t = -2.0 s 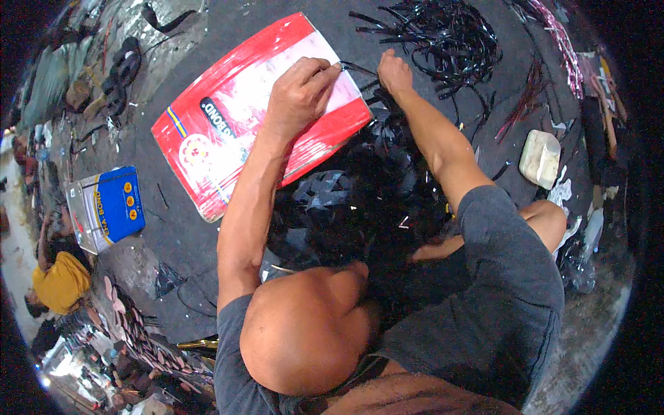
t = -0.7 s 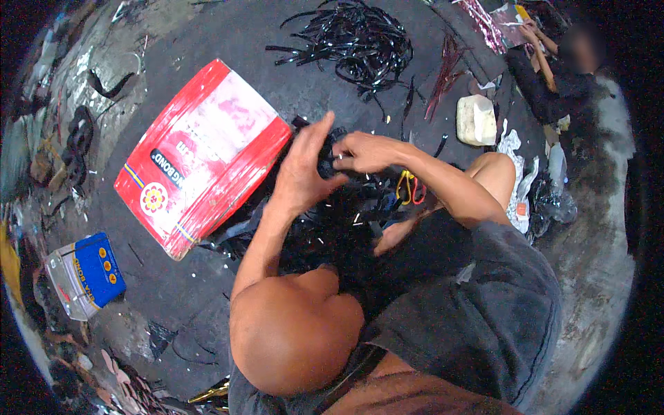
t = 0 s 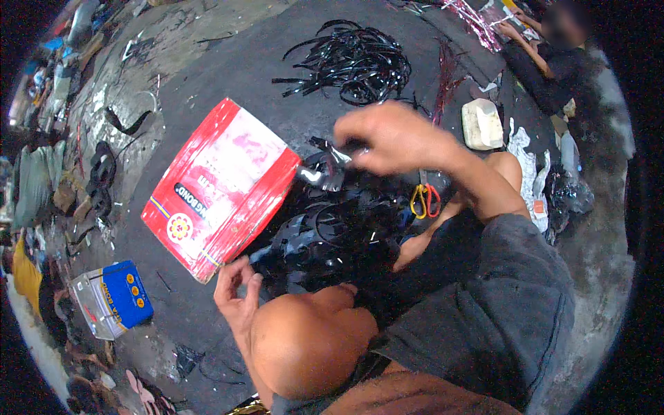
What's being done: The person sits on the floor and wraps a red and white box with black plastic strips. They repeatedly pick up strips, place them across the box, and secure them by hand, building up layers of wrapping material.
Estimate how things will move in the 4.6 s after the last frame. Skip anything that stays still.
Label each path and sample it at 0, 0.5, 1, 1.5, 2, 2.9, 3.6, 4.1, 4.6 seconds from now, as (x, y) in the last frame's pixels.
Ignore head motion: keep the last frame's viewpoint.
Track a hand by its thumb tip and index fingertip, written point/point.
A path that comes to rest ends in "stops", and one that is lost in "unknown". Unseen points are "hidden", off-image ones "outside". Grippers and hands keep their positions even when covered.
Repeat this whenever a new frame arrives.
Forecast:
black plastic strip: (320, 174) (289, 227) (270, 237) (206, 206) (212, 201) (211, 194) (210, 195) (218, 193) (219, 192)
left hand: (258, 276)/(243, 260) (241, 263)/(240, 260) (276, 233)/(259, 229) (159, 270)/(165, 279) (249, 148)/(238, 136) (254, 146)/(247, 143) (247, 144)/(244, 145) (262, 136)/(260, 134) (263, 133)/(261, 132)
right hand: (356, 161)/(348, 143) (342, 196)/(334, 187) (271, 247)/(248, 221) (259, 145)/(269, 145) (252, 142)/(248, 130) (262, 141)/(256, 133) (253, 131)/(252, 120) (262, 122)/(272, 124) (251, 104)/(261, 103)

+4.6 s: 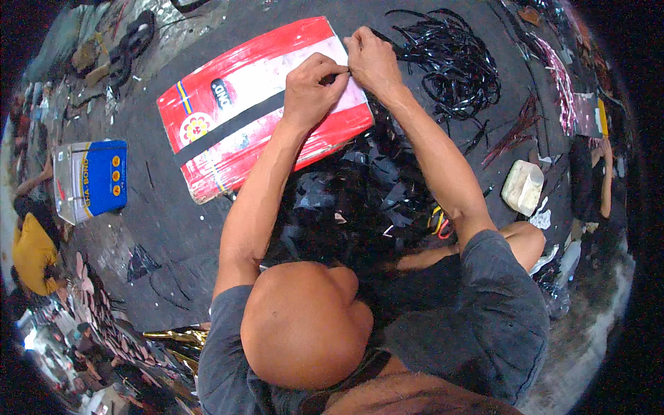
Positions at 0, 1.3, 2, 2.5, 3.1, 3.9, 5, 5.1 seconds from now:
black plastic strip: (261, 108) (327, 78) (366, 82) (377, 87) hidden hidden hidden hidden
black plastic strip: hidden hidden hidden hidden hidden (551, 212) (251, 114) (257, 110)
left hand: (346, 74)/(345, 71) (347, 73)/(348, 71) (348, 74)/(348, 70) (343, 88)/(358, 73) (344, 82)/(359, 67) (387, 227)/(396, 217) (204, 110)/(182, 94) (246, 97)/(227, 76)
right hand: (346, 38)/(354, 42) (400, 75)/(409, 77) (372, 68)/(377, 74) (387, 78)/(391, 79) (406, 90)/(419, 93) unknown

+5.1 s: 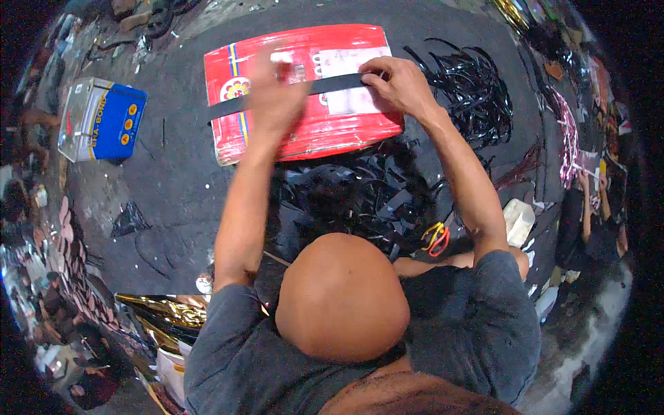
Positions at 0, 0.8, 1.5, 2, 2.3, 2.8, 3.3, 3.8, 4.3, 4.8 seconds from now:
black plastic strip: (296, 89) (288, 89) (288, 88) (299, 92) (300, 91) (297, 94) (334, 87) (362, 80) (394, 95) (407, 105)
left hand: (293, 73)/(281, 49) (366, 85)/(365, 76) (365, 78)/(362, 74) (384, 78)/(382, 75) (387, 79)/(379, 79) (383, 81)/(383, 78) (387, 82)/(385, 81) (386, 81)/(386, 80) (387, 84)/(389, 82) (393, 86)/(394, 83)
right hand: (365, 79)/(367, 71) (380, 88)/(378, 76) (375, 76)/(377, 66) (390, 67)/(390, 76) (398, 68)/(395, 78) (384, 63)/(388, 66) (403, 97)/(407, 101) (393, 57)/(393, 66) (396, 83)/(396, 90) (412, 94)/(416, 99)

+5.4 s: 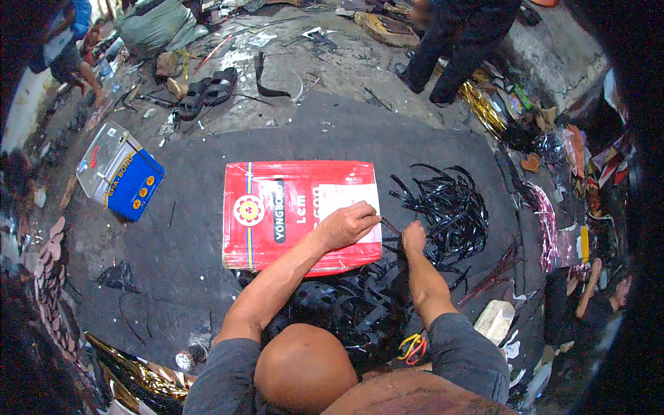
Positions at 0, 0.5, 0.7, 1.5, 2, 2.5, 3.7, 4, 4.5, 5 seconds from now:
black plastic strip: (399, 232) (424, 234) hidden hidden hidden hidden hidden hidden hidden hidden
black plastic strip: hidden hidden hidden (382, 295) (366, 298) (295, 269) (291, 218) (284, 222) (269, 193) (292, 218)
left hand: (372, 227)/(379, 220) (374, 233)/(379, 220) (382, 237)/(385, 220) (370, 321)/(374, 292) (357, 314)/(355, 309) (229, 265)/(230, 251) (290, 215)/(302, 184) (340, 228)/(340, 226) (301, 203)/(298, 204) (344, 209)/(344, 205)
right hand: (411, 227)/(414, 226) (426, 233)/(428, 235) (479, 217)/(481, 223) (386, 297)/(402, 289) (375, 313)/(380, 304) (362, 280)/(367, 284) (333, 233)/(336, 235) (348, 237)/(363, 231) (407, 244)/(410, 250) (366, 215)/(369, 203)

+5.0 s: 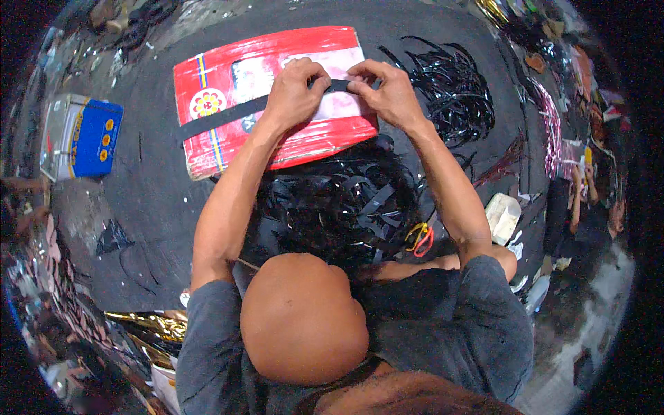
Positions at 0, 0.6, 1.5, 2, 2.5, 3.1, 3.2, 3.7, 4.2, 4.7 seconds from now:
black plastic strip: (264, 103) (266, 100) (261, 98) (263, 97) (267, 105) (272, 103) (272, 102) (275, 103) (335, 89) (343, 89)
left hand: (325, 82)/(325, 77) (344, 86)/(346, 73) (344, 86)/(340, 77) (340, 78)/(335, 75) (353, 82)/(352, 78) (359, 81)/(359, 77) (357, 82)/(356, 78) (361, 83)/(361, 79) stops
right hand: (353, 86)/(355, 72) (356, 84)/(356, 71) (356, 88)/(357, 76) (350, 83)/(356, 74) (360, 73)/(368, 79) (366, 52)/(369, 58) (363, 50)/(369, 55) (369, 78)/(372, 84) (402, 80)/(402, 84) (370, 61)/(368, 67)

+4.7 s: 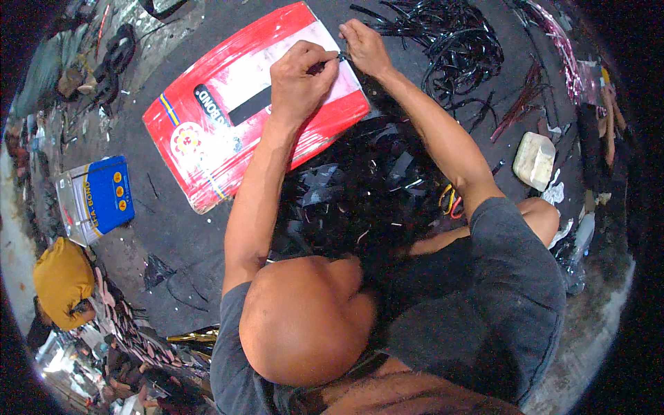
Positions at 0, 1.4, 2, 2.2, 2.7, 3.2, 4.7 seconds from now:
black plastic strip: (322, 67) (381, 77) hidden hidden hidden hidden hidden
black plastic strip: hidden hidden (376, 118) (385, 149) (272, 132) (237, 113) (236, 108)
left hand: (332, 59)/(333, 56) (336, 73)/(346, 58) (383, 121)/(391, 96) (399, 159)/(390, 144) (143, 178)/(140, 186) (295, 73)/(282, 51) (306, 63)/(299, 60)
right hand: (342, 27)/(343, 33) (403, 38)/(409, 40) (380, 125)/(383, 121) (396, 158)/(393, 147) (403, 112)/(404, 112) (308, 64)/(304, 48) (321, 59)/(320, 46)

